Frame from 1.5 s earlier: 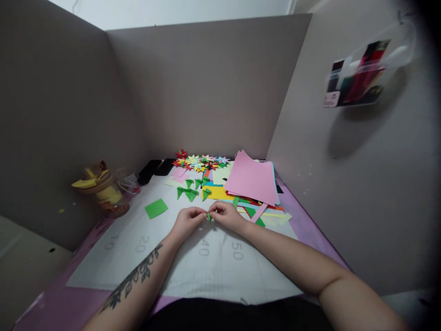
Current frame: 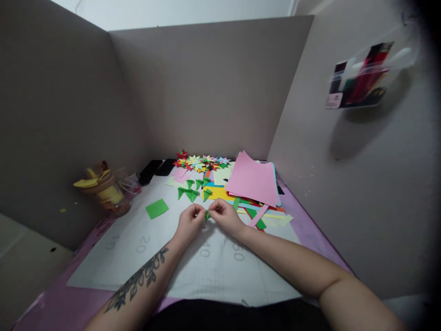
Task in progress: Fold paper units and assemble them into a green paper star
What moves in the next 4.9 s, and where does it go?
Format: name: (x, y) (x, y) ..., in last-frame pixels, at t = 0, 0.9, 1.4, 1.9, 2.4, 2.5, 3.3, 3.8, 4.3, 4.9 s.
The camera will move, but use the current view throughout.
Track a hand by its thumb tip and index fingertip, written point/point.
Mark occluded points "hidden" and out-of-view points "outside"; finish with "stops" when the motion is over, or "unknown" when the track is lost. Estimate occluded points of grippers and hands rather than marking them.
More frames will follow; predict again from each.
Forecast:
green folded paper unit (base of star): (207, 216) (207, 220) (205, 220) (206, 216) (207, 219) (206, 219) (193, 205) (197, 210) (211, 221) (202, 211)
green folded paper unit: (207, 194) (207, 194) (207, 194) (207, 194) (207, 194) (207, 194) (205, 195) (210, 204) (209, 208) (210, 200)
left hand: (205, 211)/(205, 215) (206, 212)/(205, 217) (204, 212)/(203, 211) (198, 209)/(195, 202) (208, 215)/(206, 217) (207, 213)/(205, 216) (188, 201)/(188, 205) (194, 203)/(193, 208) (209, 216)/(209, 217) (201, 209)/(201, 209)
right hand: (210, 212)/(212, 211) (209, 214)/(211, 211) (209, 214)/(211, 209) (208, 215)/(209, 209) (208, 215)/(210, 207) (208, 215)/(210, 207) (211, 189)/(210, 187) (212, 200)/(209, 196) (211, 200)/(206, 196) (213, 197)/(215, 199)

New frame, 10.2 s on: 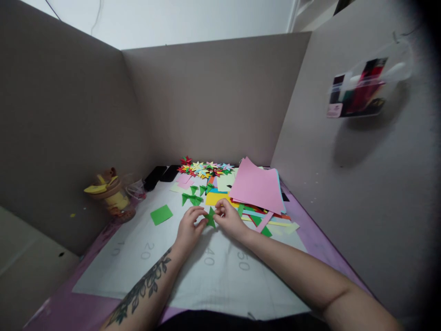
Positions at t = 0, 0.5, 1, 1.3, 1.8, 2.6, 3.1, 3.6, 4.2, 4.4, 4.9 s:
green folded paper unit (base of star): (210, 221) (210, 221) (210, 226) (210, 225) (209, 226) (210, 225) (210, 220) (209, 226) (209, 222) (211, 218) (217, 210)
left hand: (206, 219)/(208, 215) (203, 218)/(207, 217) (202, 221)/(206, 222) (201, 221)/(205, 223) (203, 218)/(204, 218) (206, 219)/(208, 218) (208, 221)/(209, 221) (207, 216)/(204, 219) (210, 220)/(204, 226) (210, 219)/(207, 226) (198, 200)/(197, 204)
right hand: (216, 216)/(216, 208) (216, 217)/(216, 210) (214, 220)/(214, 212) (214, 220)/(214, 212) (214, 222)/(214, 214) (214, 220)/(215, 213) (214, 220)/(214, 214) (213, 220)/(214, 213) (212, 219)/(216, 210) (215, 215)/(220, 208) (220, 207)/(226, 202)

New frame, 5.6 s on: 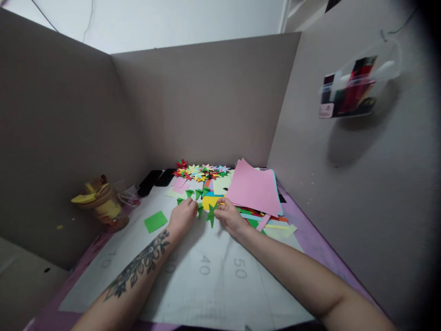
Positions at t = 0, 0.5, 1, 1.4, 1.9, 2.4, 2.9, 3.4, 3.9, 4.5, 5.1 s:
green folded paper unit (base of star): (211, 215) (200, 241) (202, 245) (207, 223) (210, 214) (207, 218) (207, 220) stops
green folded paper unit: (200, 210) (202, 228) (203, 231) (198, 219) (203, 219) (202, 222) (202, 225) hidden hidden hidden hidden
left hand: (196, 208)/(197, 210) (203, 221)/(205, 223) (206, 220)/(206, 217) (196, 213)/(196, 212) (200, 217)/(198, 214) (201, 217)/(198, 214) (201, 218)/(199, 216) (203, 219)/(197, 213) (202, 217)/(199, 215) (201, 221)/(203, 220) (198, 224)/(204, 224)
right hand: (215, 212)/(218, 203) (206, 235)/(203, 226) (206, 240)/(202, 226) (211, 219)/(214, 208) (213, 213)/(218, 204) (211, 217)/(214, 208) stops

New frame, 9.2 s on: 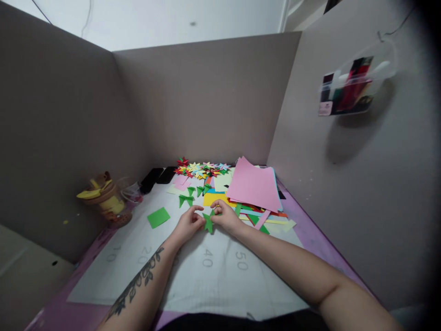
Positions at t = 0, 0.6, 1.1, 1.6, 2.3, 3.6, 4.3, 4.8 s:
green folded paper unit (base of star): (209, 222) (211, 216) (214, 210) (214, 207) (211, 210) (208, 215) stops
green folded paper unit: (190, 200) (191, 195) (210, 224) (210, 226) (208, 217) (205, 218) (204, 220) hidden
left hand: (206, 220)/(205, 211) (187, 206)/(194, 203) (205, 224)/(212, 225) (207, 220)/(208, 219) (206, 214)/(206, 212) (204, 211)/(200, 209) stops
right hand: (212, 218)/(213, 209) (215, 214)/(216, 206) (217, 207)/(220, 199) (218, 205)/(222, 198) (216, 208)/(220, 201) (212, 212)/(216, 205) (211, 214)/(213, 207) (210, 216)/(212, 207)

